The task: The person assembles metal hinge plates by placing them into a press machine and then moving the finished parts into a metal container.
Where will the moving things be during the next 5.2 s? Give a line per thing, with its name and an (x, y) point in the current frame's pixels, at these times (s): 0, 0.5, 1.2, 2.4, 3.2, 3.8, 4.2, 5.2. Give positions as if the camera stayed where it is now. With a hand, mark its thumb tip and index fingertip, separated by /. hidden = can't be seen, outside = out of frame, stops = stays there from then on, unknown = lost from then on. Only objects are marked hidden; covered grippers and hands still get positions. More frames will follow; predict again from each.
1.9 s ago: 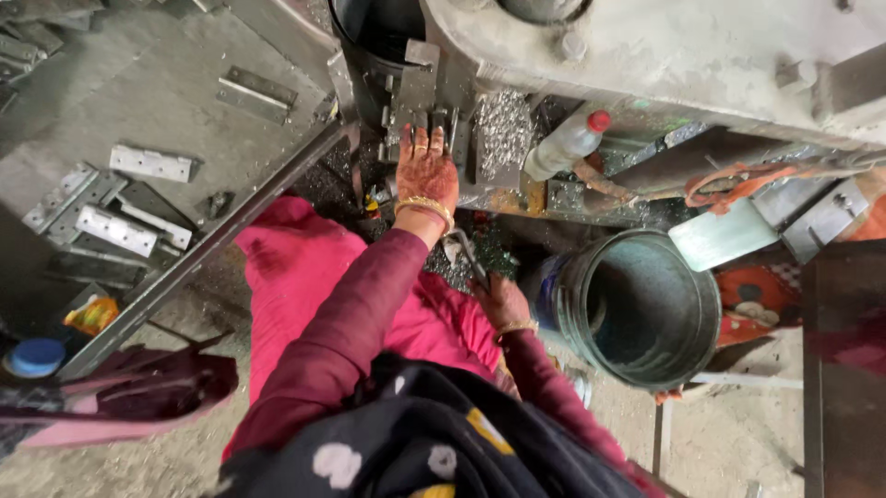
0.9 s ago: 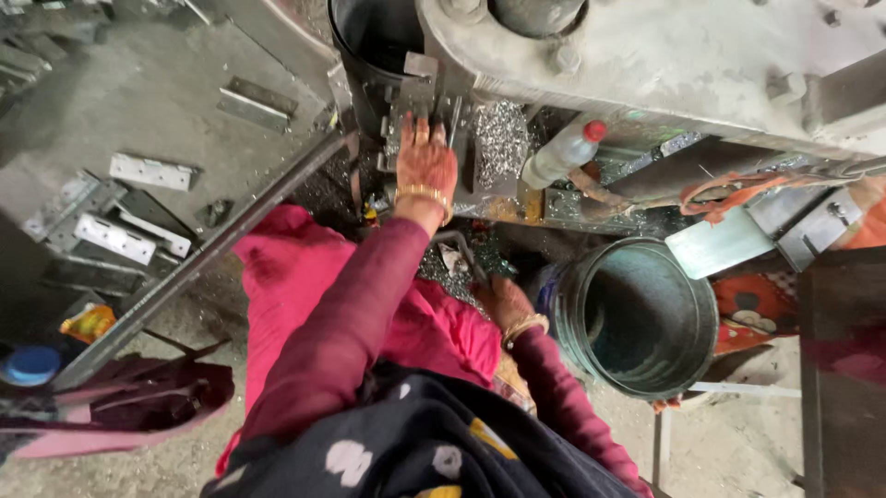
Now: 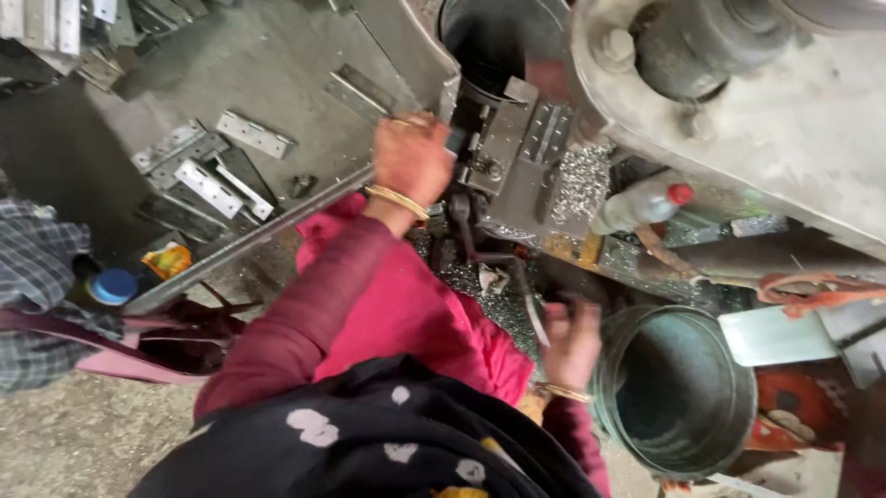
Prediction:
metal press lever handle: (533, 307) (545, 309) (590, 294) (508, 300) (511, 296) (513, 278) (524, 281) (519, 286)
steel hinge: (361, 94) (324, 138) (443, 183) (520, 174) (525, 144) (516, 167) (543, 161) (520, 166)
left hand: (438, 158)/(434, 141) (336, 150)/(331, 121) (413, 168)/(412, 147) (497, 200)/(496, 189) (505, 190)/(512, 159) (504, 213)/(495, 188) (528, 193)/(532, 175) (502, 200)/(501, 183)
right hand: (559, 312)/(566, 298) (572, 312)/(558, 293) (623, 360)/(620, 338) (496, 319)/(510, 321) (499, 314)/(512, 317) (530, 295)/(549, 277) (536, 281)/(557, 259) (511, 306)/(524, 312)

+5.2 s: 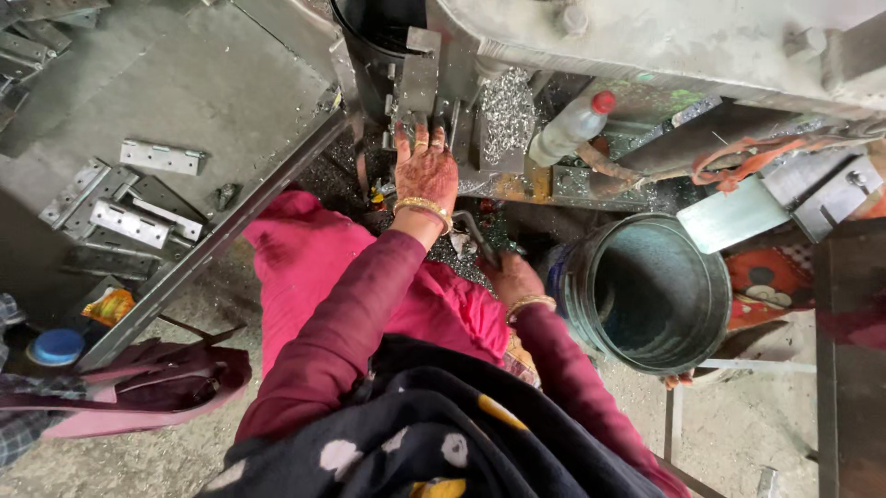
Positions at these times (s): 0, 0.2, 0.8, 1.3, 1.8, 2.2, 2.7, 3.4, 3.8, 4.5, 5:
metal press lever handle: (485, 248) (482, 263) (481, 256) (478, 258) (501, 264) (474, 259) (530, 224) (490, 246) (484, 261) (484, 271) (479, 272)
steel hinge: (439, 125) (443, 131) (441, 109) (449, 79) (444, 117) (444, 117) (444, 117) (444, 117) (444, 117) hidden hidden
shiny steel hinge: (130, 224) (130, 224) (130, 224) (130, 224) (77, 257) (125, 279) (466, 213) (443, 159) (449, 142) (446, 134) (443, 131)
left hand: (443, 166)/(440, 150) (449, 168)/(449, 148) (444, 147)/(440, 142) (463, 135)/(452, 131) (196, 223)/(129, 223) (174, 282)/(171, 293) (419, 227)/(417, 199) (450, 193)/(443, 182) (450, 167)/(451, 146) (444, 179)/(437, 162) (448, 164)/(444, 149)
right hand: (481, 268)/(495, 271) (473, 285)/(489, 287) (482, 279)/(493, 281) (481, 278)/(494, 277) (522, 252)/(531, 241) (484, 265)/(494, 249) (439, 246)/(451, 190) (501, 272)/(512, 245) (481, 282)/(496, 275) (476, 282)/(491, 277) (474, 288)/(491, 289)

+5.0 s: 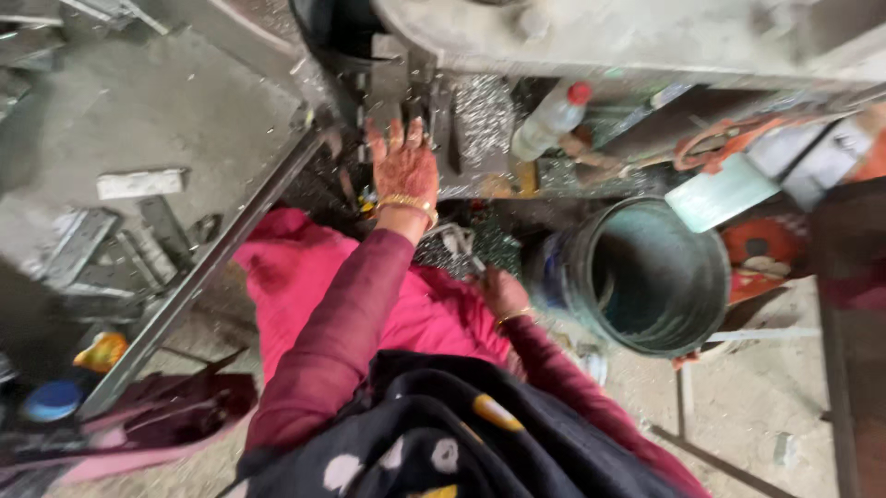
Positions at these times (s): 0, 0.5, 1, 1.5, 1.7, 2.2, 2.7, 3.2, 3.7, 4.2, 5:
metal press lever handle: (472, 257) (478, 246) (471, 238) (480, 245) (481, 236) (481, 249) (478, 238) (467, 250) (485, 232) (479, 227) (471, 220)
shiny steel hinge: (415, 118) (425, 90) (415, 132) (439, 112) (429, 139) (424, 116) (414, 86) (407, 75) (426, 83) stops
shiny steel hinge: (140, 183) (140, 183) (140, 183) (140, 183) (140, 183) (140, 183) (140, 183) (140, 183) (110, 166) (161, 166) (418, 145)
left hand: (429, 150)/(423, 134) (431, 118)/(427, 108) (425, 185)/(415, 154) (459, 128)/(453, 126) (434, 172)/(430, 158) (432, 147)/(430, 131) (422, 133)/(417, 139) (428, 125)/(424, 92) (166, 168)/(140, 137) (169, 170)/(168, 170) (431, 176)/(424, 155)
right hand: (468, 274)/(486, 274) (481, 267)/(496, 266) (477, 246)/(496, 227) (481, 248)/(492, 239) (475, 250)/(495, 241) (481, 265)/(494, 265) (477, 266)/(494, 268) (467, 270)/(485, 265) (510, 210)/(519, 199) (495, 210)/(508, 199) (485, 225)/(499, 211)

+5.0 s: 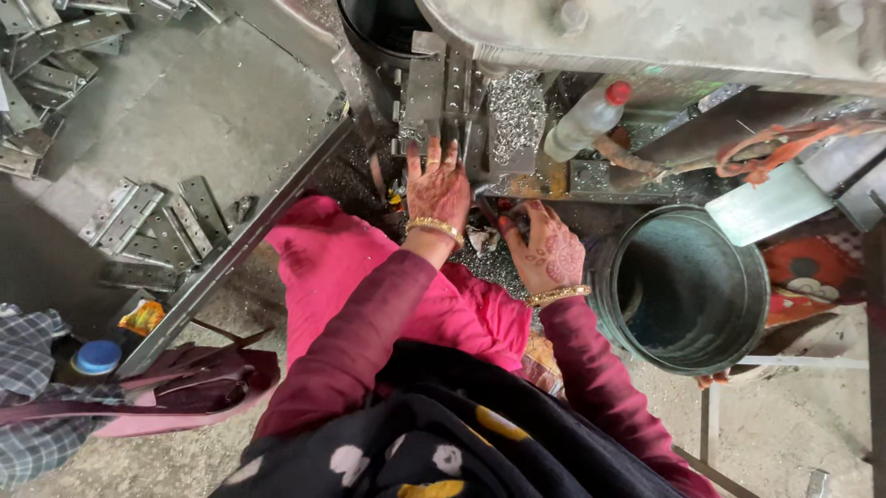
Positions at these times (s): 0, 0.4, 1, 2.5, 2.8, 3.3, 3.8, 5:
metal press lever handle: (494, 217) (497, 253) (497, 258) (498, 253) (501, 242) (506, 235) (506, 242) (514, 258)
shiny steel hinge: (448, 142) (446, 132) (445, 111) (460, 100) (463, 142) (454, 136) (455, 107) (459, 91)
left hand: (459, 175)/(455, 154) (455, 160)/(458, 138) (455, 152)/(452, 134) (457, 149)/(454, 130) (468, 166)/(477, 147) (460, 170)/(459, 152) (462, 149)/(458, 153) (421, 151)/(411, 123)
right hand: (508, 224)/(522, 211) (495, 267)/(511, 270) (502, 272)/(504, 274) (509, 256)/(528, 241) (513, 232)/(532, 213) (501, 256)/(525, 247) (509, 271)/(525, 274) (534, 267)/(547, 249)

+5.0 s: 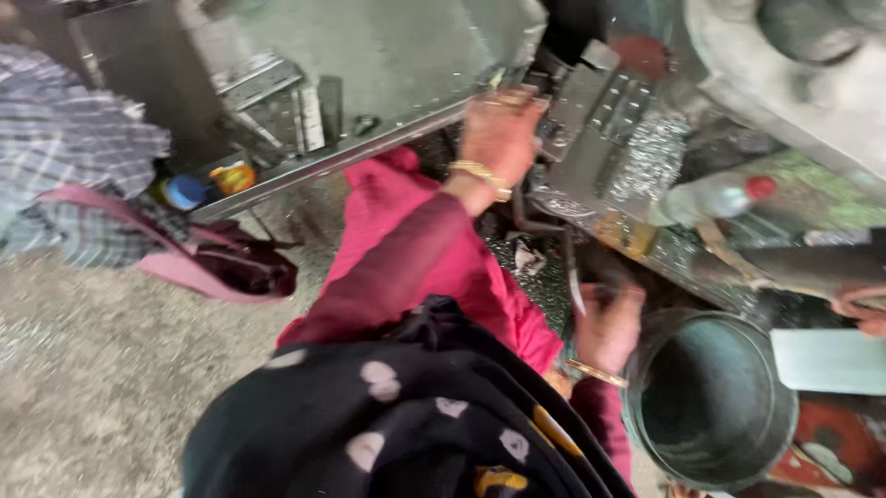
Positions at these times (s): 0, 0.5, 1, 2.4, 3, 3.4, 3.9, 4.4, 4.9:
metal press lever handle: (573, 277) (578, 257) (581, 257) (572, 256) (555, 267) (549, 268) (551, 271) (533, 272) (567, 269)
steel hinge: (310, 118) (320, 82) (575, 138) (601, 154) (594, 131) (594, 123) (613, 98) (612, 87) (598, 169)
left hand: (530, 139)/(532, 109) (325, 93)/(321, 81) (549, 154)/(554, 127) (557, 200)/(565, 170) (559, 164)/(560, 147) (559, 154)/(559, 139) (569, 136)/(574, 121) (580, 121)/(578, 109) (559, 188)/(567, 180)
right hand: (590, 293)/(610, 281) (595, 247)/(609, 242) (603, 247)/(615, 240) (579, 267)/(600, 255) (546, 283)/(558, 287) (540, 291)/(555, 295) (544, 289)/(553, 294) (525, 290)/(539, 295) (587, 270)/(606, 257)

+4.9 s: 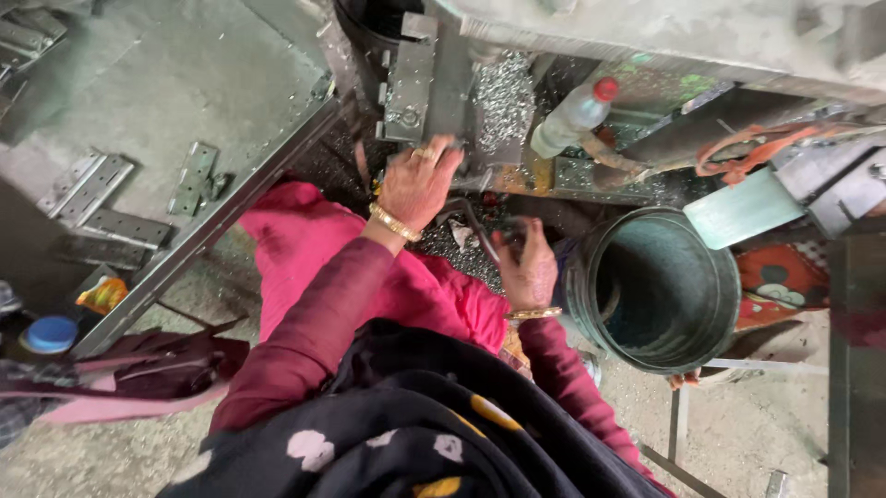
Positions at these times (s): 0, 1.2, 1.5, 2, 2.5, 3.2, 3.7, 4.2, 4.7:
metal press lever handle: (485, 241) (480, 250) (481, 254) (474, 257) (489, 247) (472, 221) (486, 228) (510, 207) (496, 213)
steel hinge: (443, 144) (441, 112) (437, 118) (436, 108) (459, 79) (453, 75) stops
dark steel hinge: (194, 177) (194, 177) (194, 177) (194, 177) (194, 177) (174, 180) (205, 204) (351, 168) (435, 121)
left hand: (449, 168)/(454, 158) (448, 152)/(441, 137) (444, 162)/(437, 145) (440, 139)/(451, 110) (455, 129)/(452, 122) (193, 198)/(173, 192) (223, 210)/(190, 192) (394, 184)/(393, 152) (459, 141)/(454, 126)
right hand: (501, 235)/(515, 217) (472, 272)/(490, 273) (478, 264)/(495, 269) (467, 272)/(486, 275) (485, 266)/(500, 269) (489, 241)/(500, 220) (491, 239)/(505, 212) (407, 202)/(415, 157) (505, 226)/(517, 194)

